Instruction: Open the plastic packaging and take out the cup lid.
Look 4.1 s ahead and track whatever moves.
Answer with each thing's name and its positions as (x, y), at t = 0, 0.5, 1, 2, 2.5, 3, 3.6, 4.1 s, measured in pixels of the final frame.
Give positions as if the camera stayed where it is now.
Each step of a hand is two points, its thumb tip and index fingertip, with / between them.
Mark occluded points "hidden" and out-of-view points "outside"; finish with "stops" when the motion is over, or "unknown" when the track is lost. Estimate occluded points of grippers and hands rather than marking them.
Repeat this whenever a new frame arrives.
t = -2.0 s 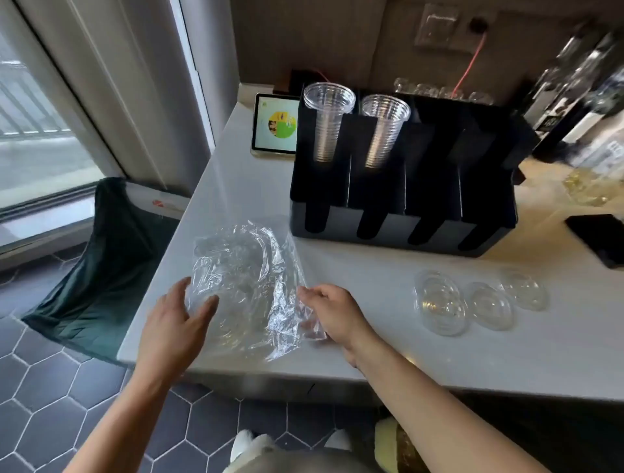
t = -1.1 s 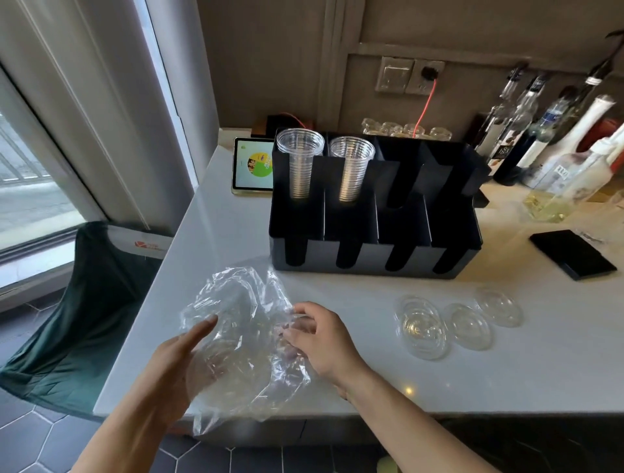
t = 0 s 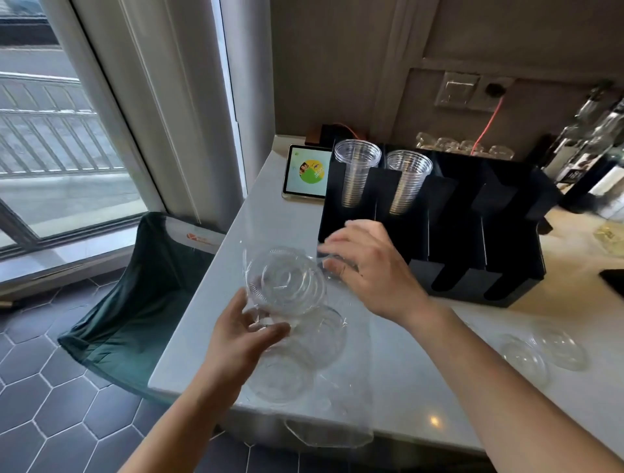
clear plastic bag: (307, 341) (310, 348) (319, 352) (329, 281) (321, 342) (321, 330) (322, 322) (337, 324)
stack of clear lids: (280, 371) (280, 372) (298, 377) (259, 337) (246, 347) (235, 356) hidden hidden
stack of clear lids: (285, 282) (297, 278) (296, 284) (250, 262) (257, 277) (263, 290) (270, 290) (301, 307)
clear plastic lid: (320, 334) (333, 347) (346, 349) (302, 301) (286, 331) (290, 349) (287, 348) (285, 344)
left hand: (289, 330)/(276, 287) (289, 315)/(277, 275) (287, 296)/(296, 304) (231, 277)/(245, 278) (307, 319)/(288, 284) (310, 322)/(315, 321) (306, 320)/(308, 321) (313, 297)/(305, 303)
right hand: (325, 261)/(322, 243) (324, 259)/(324, 264) (332, 289)/(325, 279) (419, 287)/(418, 283) (375, 339)/(377, 343) (404, 352)/(412, 362) (402, 287)/(407, 288) (391, 364)/(403, 360)

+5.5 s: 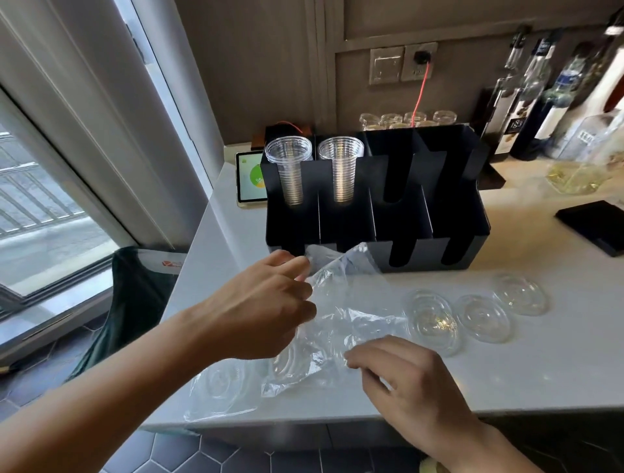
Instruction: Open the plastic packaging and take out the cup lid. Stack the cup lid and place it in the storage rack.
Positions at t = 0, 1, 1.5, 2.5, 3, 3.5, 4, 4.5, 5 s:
clear plastic bag: (312, 341) (294, 333) (288, 343) (250, 324) (232, 318) (223, 329) (212, 334) stops
stack of clear lids: (222, 385) (222, 385) (222, 385) (227, 349) (290, 342) (283, 355) stops
stack of clear lids: hidden (251, 308) (251, 308) (236, 289) (258, 299) (253, 308) stops
clear plastic lid: (294, 361) (294, 361) (294, 361) (286, 341) (322, 337) (378, 345) (385, 345) (327, 338) (317, 346)
left hand: (294, 316)/(288, 323) (220, 341)/(227, 318) (214, 331)/(216, 344) (177, 282)/(179, 278) (161, 266)/(164, 263) (155, 291)/(155, 290) (248, 340)/(243, 324) (254, 365)/(255, 349) (257, 366)/(255, 352)
right hand: (371, 368)/(351, 366) (383, 297)/(357, 315) (346, 347)/(346, 350) (339, 343)/(336, 345) (335, 351)/(328, 351) (367, 340)/(358, 330) (367, 340)/(371, 314) (321, 329)/(328, 321) (300, 333)/(312, 319)

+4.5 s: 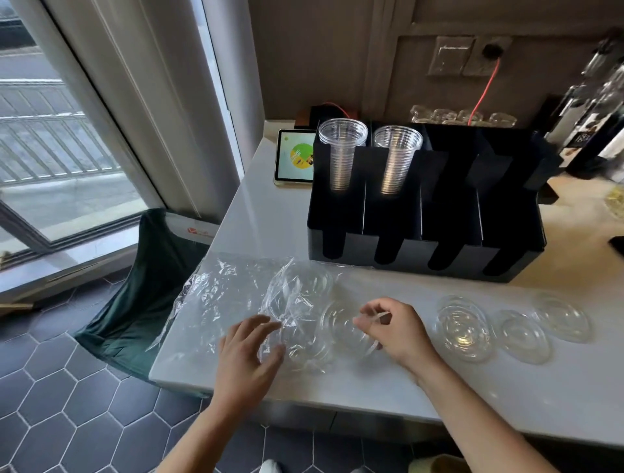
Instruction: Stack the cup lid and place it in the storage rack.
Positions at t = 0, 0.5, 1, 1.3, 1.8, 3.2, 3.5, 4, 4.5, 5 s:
stack of clear lids: (310, 341) (310, 341) (309, 337) (309, 340) (382, 300) (368, 297) (368, 297) (373, 286) (383, 265) (390, 209)
clear plastic lid: (351, 329) (337, 334) (314, 336) (313, 340) hidden hidden hidden hidden hidden hidden
left hand: (284, 344)/(283, 329) (286, 346)/(284, 331) (284, 347)/(282, 340) (277, 355)/(284, 345) (265, 333)/(276, 315) (371, 297)/(366, 267) (371, 293)/(369, 268) (362, 282)/(361, 260) (315, 279)/(314, 261) (262, 306)/(255, 295)
right hand: (353, 320)/(360, 313) (331, 320)/(342, 308) (307, 321)/(319, 322) (303, 336)/(319, 321) (389, 299)/(387, 288) (360, 342)/(356, 255) (355, 349)/(356, 247) (359, 333)/(364, 237) (371, 310)/(378, 221) (386, 243)/(391, 172)

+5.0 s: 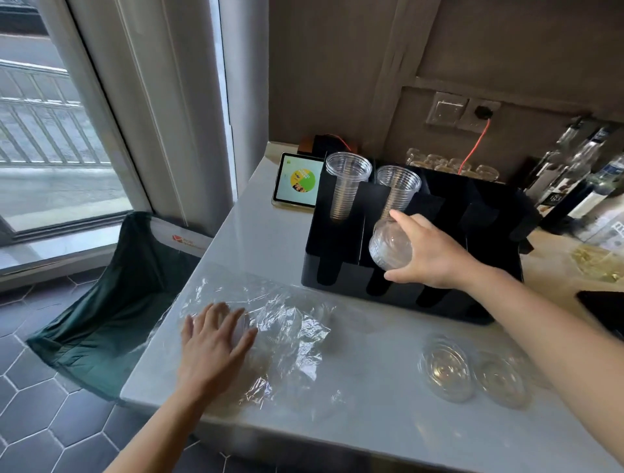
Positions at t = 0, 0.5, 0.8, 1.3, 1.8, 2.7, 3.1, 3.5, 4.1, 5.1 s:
stack of clear lids: (391, 245) (380, 241) (377, 248) (379, 245) (379, 256) (378, 265) (376, 266) (381, 270) stops
stack of clear lids: (288, 327) (288, 327) (288, 327) (288, 327) (288, 327) (288, 327) (288, 327) (288, 327) (297, 316) (293, 325)
left hand: (252, 328)/(243, 315) (250, 327)/(245, 318) (247, 328)/(243, 319) (246, 332)/(242, 322) (244, 330)/(241, 320) (245, 332)/(241, 321) (244, 335)/(242, 322) (245, 332)/(247, 313) (259, 333)/(259, 312) (251, 331)/(255, 317)
right hand: (383, 277)/(392, 209) (377, 272)/(380, 214) (379, 277)/(374, 225) (379, 273)/(380, 220) (376, 285)/(388, 252) (371, 277)/(383, 258) (379, 267)/(384, 269) (375, 330)/(372, 334) (321, 324)/(326, 324) (293, 323)/(303, 312)

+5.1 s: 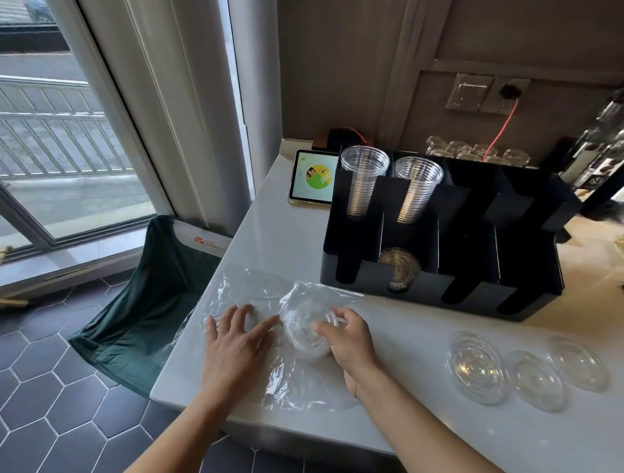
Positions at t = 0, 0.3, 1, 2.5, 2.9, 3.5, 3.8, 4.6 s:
stack of clear lids: (312, 328) (352, 330) (401, 311) (424, 248) (398, 236) (396, 251) stops
left hand: (272, 332)/(275, 318) (278, 336)/(277, 302) (401, 303)/(391, 267) (274, 303)/(267, 288) (275, 320)/(274, 305) stops
right hand: (313, 324)/(323, 312) (354, 328)/(362, 315) (411, 311)/(412, 283) (412, 282)/(425, 215) (396, 266)/(399, 207) (394, 280)/(399, 238) (388, 283)/(400, 242) (399, 276)/(412, 255)

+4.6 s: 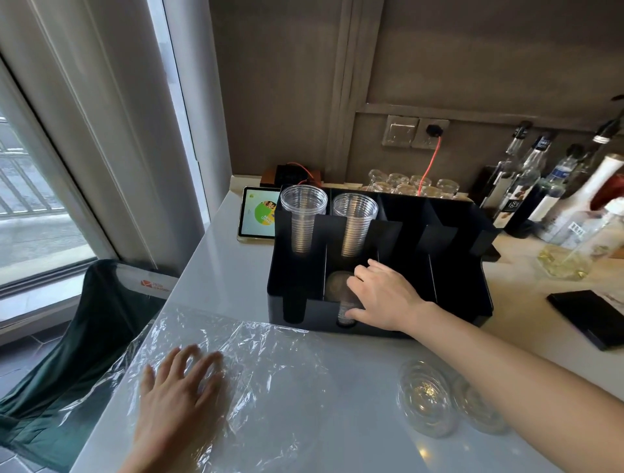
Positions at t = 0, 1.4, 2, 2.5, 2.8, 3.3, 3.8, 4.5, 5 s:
small stack of clear lids: (426, 398) (426, 398) (432, 397) (419, 393) (416, 379) (419, 385) (439, 389) (469, 420) (478, 430)
clear plastic lid: (480, 407) (480, 407) (486, 407) (487, 414) (502, 408) (519, 384) (515, 393) (503, 418) (478, 424)
clear plastic lid: (517, 378) (517, 378) (517, 378) (517, 378) (517, 378) (521, 380) (512, 393) (499, 416) (473, 422)
left hand: (215, 374)/(216, 355) (356, 388)/(358, 370) (440, 422)/(412, 350) (422, 411)/(413, 373) (425, 386)/(413, 363) (435, 390)/(420, 365) (442, 391)/(438, 372) (458, 393)/(470, 396) (489, 429)/(470, 383)
right hand: (345, 312)/(356, 289) (462, 408)/(459, 392) (486, 433)/(477, 369) (482, 442)/(493, 390) (504, 413)/(506, 393) (520, 380)/(526, 366) (506, 398)/(512, 366) (499, 417)/(500, 399) (482, 425)/(469, 403)

